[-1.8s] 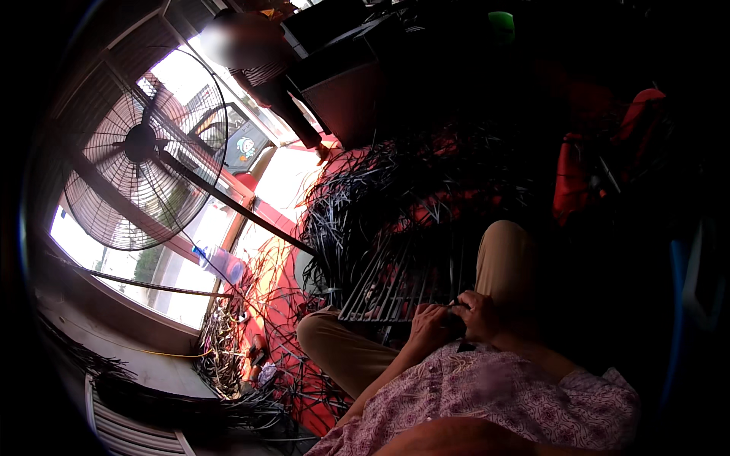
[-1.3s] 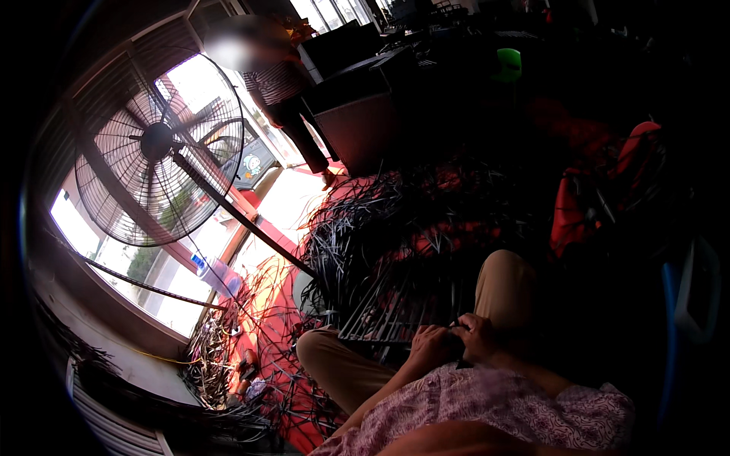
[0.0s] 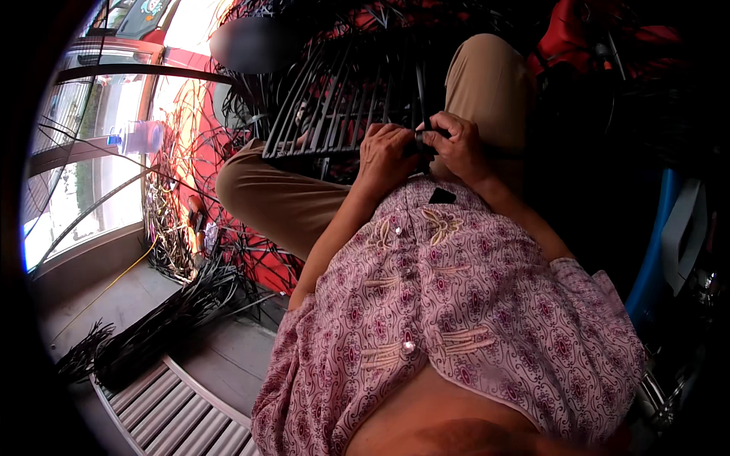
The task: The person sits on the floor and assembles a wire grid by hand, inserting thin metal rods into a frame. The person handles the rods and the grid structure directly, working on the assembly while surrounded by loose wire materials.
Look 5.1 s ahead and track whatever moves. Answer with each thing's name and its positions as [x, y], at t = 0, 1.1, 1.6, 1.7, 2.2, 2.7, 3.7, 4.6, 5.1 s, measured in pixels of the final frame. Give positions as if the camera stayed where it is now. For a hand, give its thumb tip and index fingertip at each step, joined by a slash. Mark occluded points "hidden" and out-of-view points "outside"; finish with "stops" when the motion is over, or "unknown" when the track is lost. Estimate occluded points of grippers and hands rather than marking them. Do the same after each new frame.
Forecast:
thin black plastic strip: [424, 112] [437, 120] [429, 105] [436, 104] [432, 107] [434, 108] [428, 110] [438, 105] [436, 99]
right hand: [422, 135]/[430, 132] [436, 133]/[431, 133] [432, 122]/[434, 128] [433, 121]/[438, 129] [432, 123]/[437, 130] [432, 124]/[434, 129] [430, 131]/[431, 132] [437, 119]/[438, 113] [432, 92]/[433, 95]

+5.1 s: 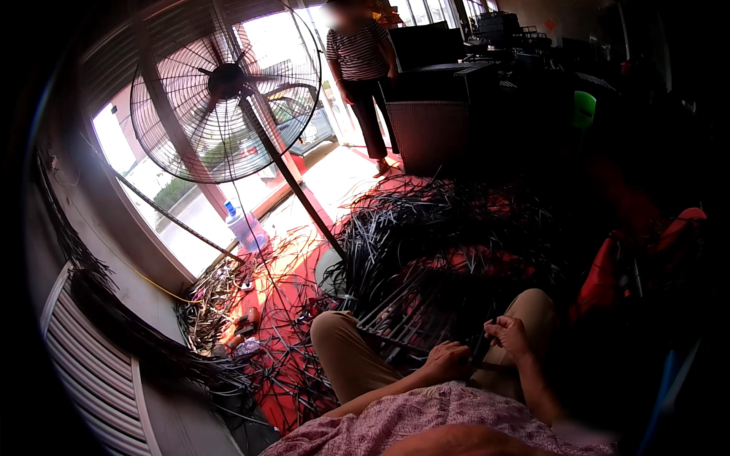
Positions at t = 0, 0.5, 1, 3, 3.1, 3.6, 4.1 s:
right hand: [486, 326]/[486, 328] [474, 345]/[475, 342] stops

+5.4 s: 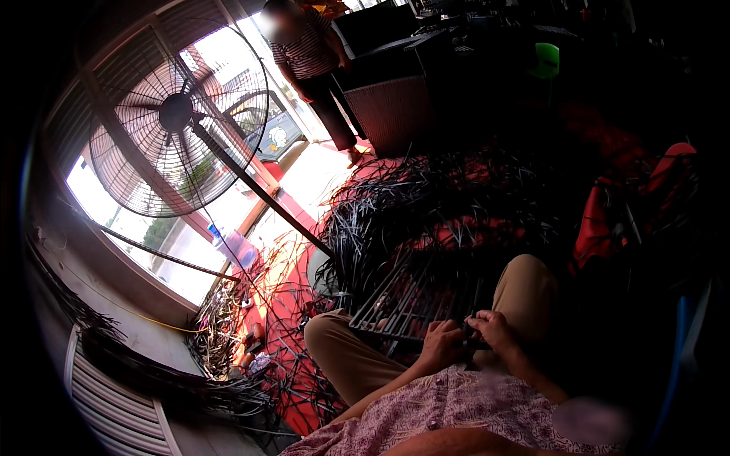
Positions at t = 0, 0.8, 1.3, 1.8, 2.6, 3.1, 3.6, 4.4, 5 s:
black slatted grid frame: [421, 293] [422, 292] [422, 292] [422, 291] [420, 295] [422, 296] [422, 293] [433, 306] [433, 314]
thin black plastic strip: [471, 310] [472, 310] [471, 310] [470, 309] [469, 311] [471, 312] [471, 310] [469, 327] [472, 335]
right hand: [469, 319]/[471, 326] [469, 321]/[468, 325] [468, 322]/[468, 325] [468, 322]/[469, 326] [468, 321]/[468, 325] [468, 323]/[467, 326] [468, 321]/[468, 326] [471, 316]/[468, 318] [471, 334]/[475, 322]

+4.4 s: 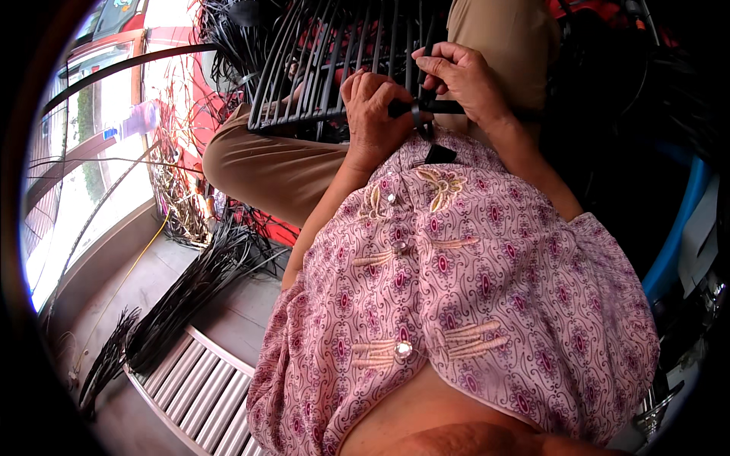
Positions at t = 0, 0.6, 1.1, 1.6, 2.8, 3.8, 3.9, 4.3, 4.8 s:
black slatted grid frame: [348, 57] [351, 70] [349, 63] [321, 36] [328, 44] stops
thin black plastic strip: [420, 78] [429, 92] [430, 84] [418, 61] stops
left hand: [425, 118]/[405, 100] [422, 123]/[423, 117] [423, 121]/[428, 114] [424, 122]/[434, 113] [424, 114]/[428, 107] stops
right hand: [420, 60]/[414, 62] [427, 89]/[429, 69] [431, 89]/[436, 62] [430, 85]/[423, 59] [421, 50]/[426, 49] [423, 78]/[429, 58] stops

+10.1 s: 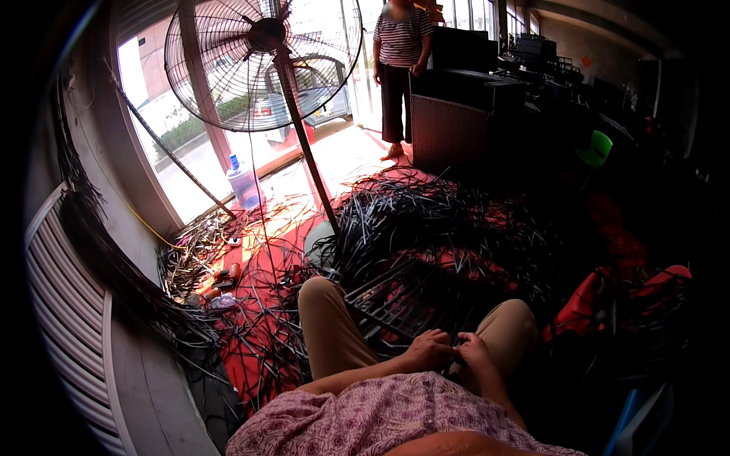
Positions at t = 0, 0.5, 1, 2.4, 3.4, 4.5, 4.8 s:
right hand: [450, 351]/[457, 334] [453, 351]/[460, 334] [451, 351]/[459, 336] [455, 349]/[464, 352] [453, 352]/[458, 355] stops

